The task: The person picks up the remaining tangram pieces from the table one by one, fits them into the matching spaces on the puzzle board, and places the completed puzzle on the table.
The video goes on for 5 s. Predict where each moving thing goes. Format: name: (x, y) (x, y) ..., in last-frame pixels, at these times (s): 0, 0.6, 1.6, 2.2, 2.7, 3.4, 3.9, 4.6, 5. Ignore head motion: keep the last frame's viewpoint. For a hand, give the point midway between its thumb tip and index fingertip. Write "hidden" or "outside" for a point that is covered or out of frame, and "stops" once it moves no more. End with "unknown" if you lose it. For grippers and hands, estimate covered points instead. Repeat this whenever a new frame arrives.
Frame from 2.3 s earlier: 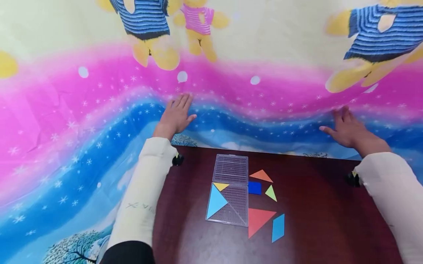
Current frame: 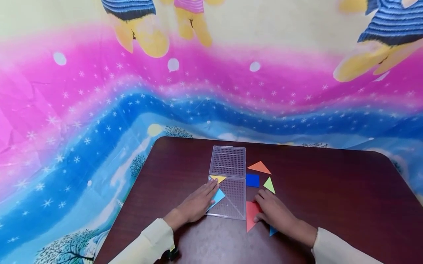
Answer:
large red triangle: (254, 213) (255, 208) (256, 203) (251, 202) (248, 201) (241, 204) (237, 205) (233, 206) (231, 207)
right hand: (256, 213) (258, 205) (257, 199) (254, 200) (249, 198) (244, 201) (241, 202) (236, 204) (235, 204)

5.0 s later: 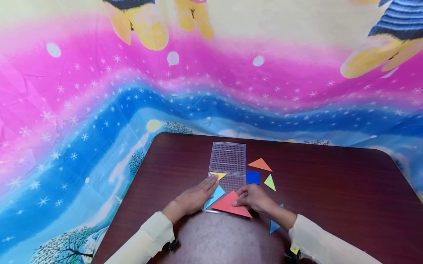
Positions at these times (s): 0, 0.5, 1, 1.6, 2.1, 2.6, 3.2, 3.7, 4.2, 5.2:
large red triangle: (232, 205) (228, 205) (227, 207) stops

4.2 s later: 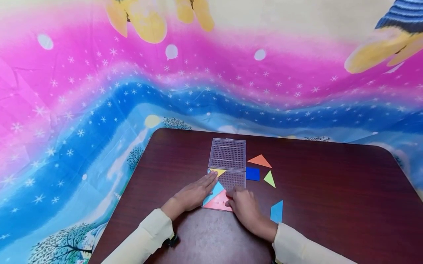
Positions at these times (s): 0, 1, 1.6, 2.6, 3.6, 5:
right hand: (227, 199) (229, 203) (231, 205) (272, 215) (273, 217) (274, 209)

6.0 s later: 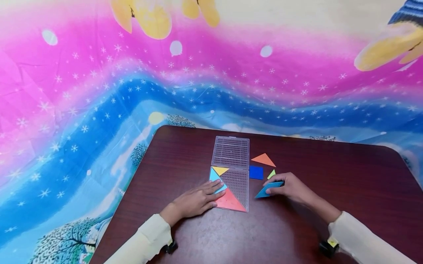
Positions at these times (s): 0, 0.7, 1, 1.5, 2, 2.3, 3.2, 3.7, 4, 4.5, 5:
light blue parallelogram: (269, 190) (260, 183) (258, 180) (257, 179) (257, 179) (256, 181) (248, 186) (246, 189) (244, 190) stops
right hand: (267, 189) (258, 181) (256, 176) (255, 173) (253, 173) (252, 173) (248, 181) (247, 185) (246, 188) stops

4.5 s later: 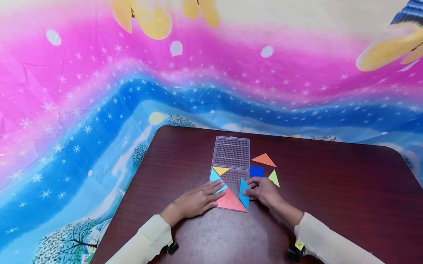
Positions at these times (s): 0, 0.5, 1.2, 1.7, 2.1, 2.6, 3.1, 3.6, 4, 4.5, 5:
right hand: (246, 190) (245, 190) (245, 190) (244, 193) (244, 195) (244, 196) (243, 197) (244, 195) (246, 184) (257, 170) (256, 170)

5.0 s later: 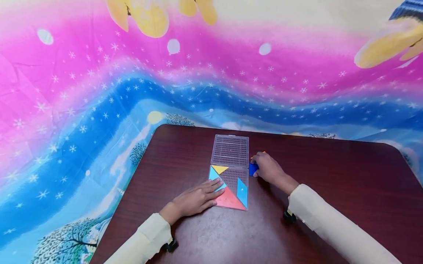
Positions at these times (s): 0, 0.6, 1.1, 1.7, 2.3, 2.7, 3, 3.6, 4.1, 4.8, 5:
dark blue square: (255, 170) (256, 170) (256, 167) (253, 166) (243, 166) (238, 169) (235, 171) (229, 174) stops
right hand: (255, 169) (255, 169) (254, 167) (253, 162) (244, 163) (239, 165) (237, 167) (230, 171) stops

